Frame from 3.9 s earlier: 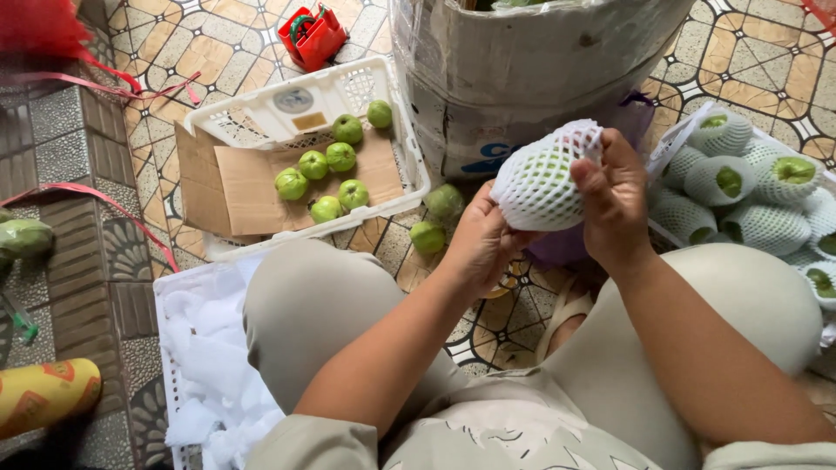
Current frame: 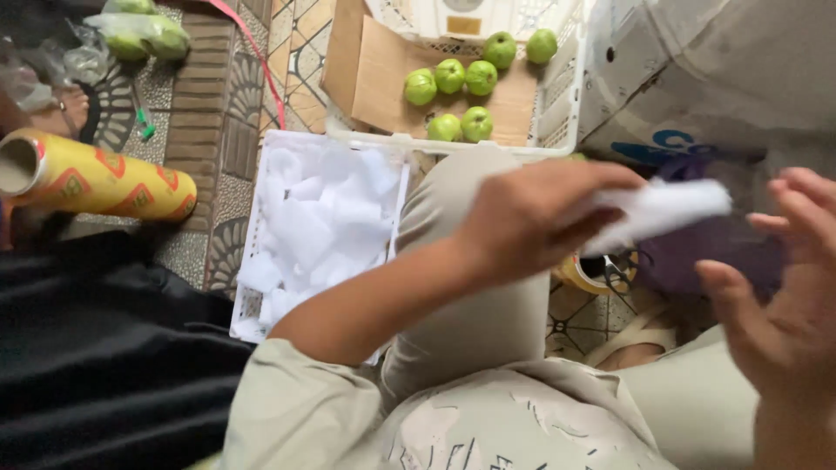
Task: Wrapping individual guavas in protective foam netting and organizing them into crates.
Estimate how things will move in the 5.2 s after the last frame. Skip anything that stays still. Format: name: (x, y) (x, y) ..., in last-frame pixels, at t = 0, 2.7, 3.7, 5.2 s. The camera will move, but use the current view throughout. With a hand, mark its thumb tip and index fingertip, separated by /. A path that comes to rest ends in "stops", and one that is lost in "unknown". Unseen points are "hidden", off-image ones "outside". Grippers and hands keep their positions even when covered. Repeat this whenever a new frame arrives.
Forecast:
green guava: (499, 51) outside outside outside
white foam net sleeve: (657, 213) hidden (775, 345) (762, 275)
left hand: (605, 209)/(617, 180) (483, 27)/(461, 14) (778, 231)/(769, 235) (725, 196)/(715, 213)

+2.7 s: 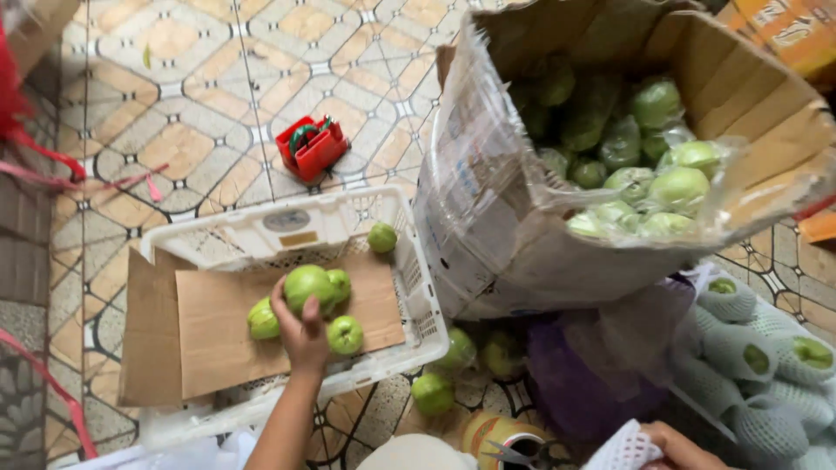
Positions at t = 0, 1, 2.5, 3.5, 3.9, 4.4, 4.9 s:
green guava: (308, 289) outside outside outside outside outside outside
left hand: (315, 294)/(288, 276) outside outside outside outside/(604, 464) outside/(630, 452) outside/(616, 441)

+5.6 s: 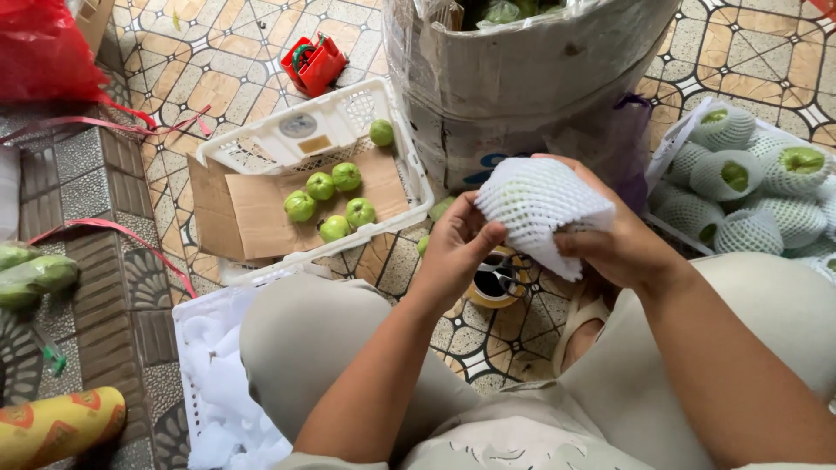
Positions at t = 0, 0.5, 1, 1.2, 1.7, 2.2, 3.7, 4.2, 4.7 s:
green guava: (536, 206) (533, 213) (520, 214) (529, 214) (524, 223) (521, 220) (517, 215) (521, 224) (518, 239)
white foam net sleeve: (541, 209) (533, 213) (522, 211) (528, 216) (523, 224) (519, 223) (517, 215) (526, 223) (519, 239)
left hand: (508, 228)/(500, 196) (502, 242)/(471, 192) (517, 229)/(492, 194) (491, 215)/(502, 202) (526, 256)/(499, 197) (507, 245)/(499, 196) (485, 218)/(511, 203) (546, 273)/(478, 169) (533, 234)/(522, 205)
right hand: (546, 242)/(534, 157) (561, 196)/(518, 186) (580, 171)/(546, 148) (560, 168)/(532, 164) (557, 171)/(538, 190) (528, 229)/(521, 183) (577, 194)/(564, 148) (541, 179)/(512, 191) (530, 195)/(506, 206)

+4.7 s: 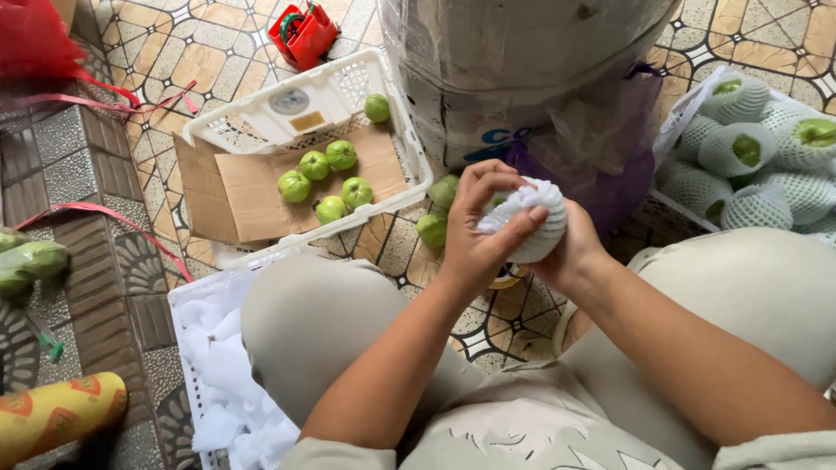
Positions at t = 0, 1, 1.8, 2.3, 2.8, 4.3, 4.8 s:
green guava: (525, 219) (499, 218) (679, 130) (735, 131) outside hidden hidden
white foam net sleeve: (526, 219) (499, 218) (676, 134) (733, 133) outside hidden hidden
black-handled scissors: hidden hidden (508, 257) (506, 259) (485, 226) (493, 252) (490, 279)
left hand: (544, 214)/(532, 183) (462, 186)/(478, 187) (501, 256)/(514, 228) (481, 269)/(495, 239) (488, 252)/(483, 219) (143, 331)/(109, 325) (229, 427)/(228, 427)
right hand: (538, 172)/(512, 184) (519, 181)/(509, 176) (705, 134)/(698, 75) (768, 134)/(724, 109) outside (488, 279)/(498, 247) (487, 266)/(489, 229)

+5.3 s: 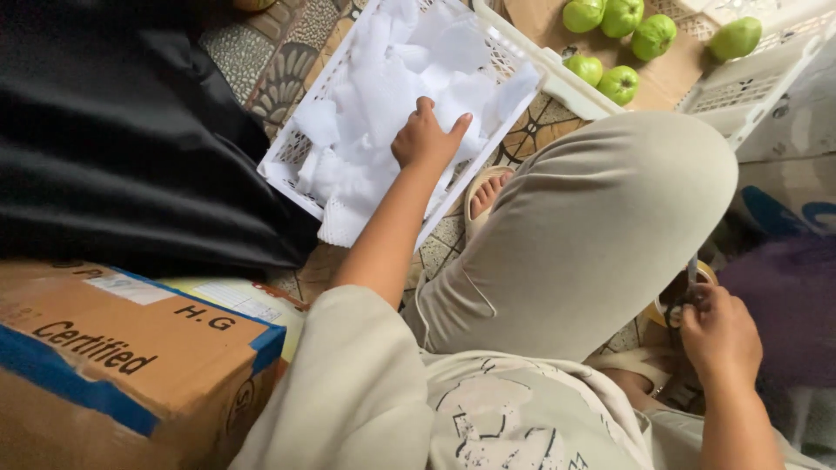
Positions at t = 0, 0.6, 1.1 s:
left hand: (463, 118)/(432, 109) (430, 152)/(401, 136) (430, 114)/(435, 90)
right hand: (689, 306)/(697, 291) (673, 313)/(701, 287) (674, 311)/(701, 295)

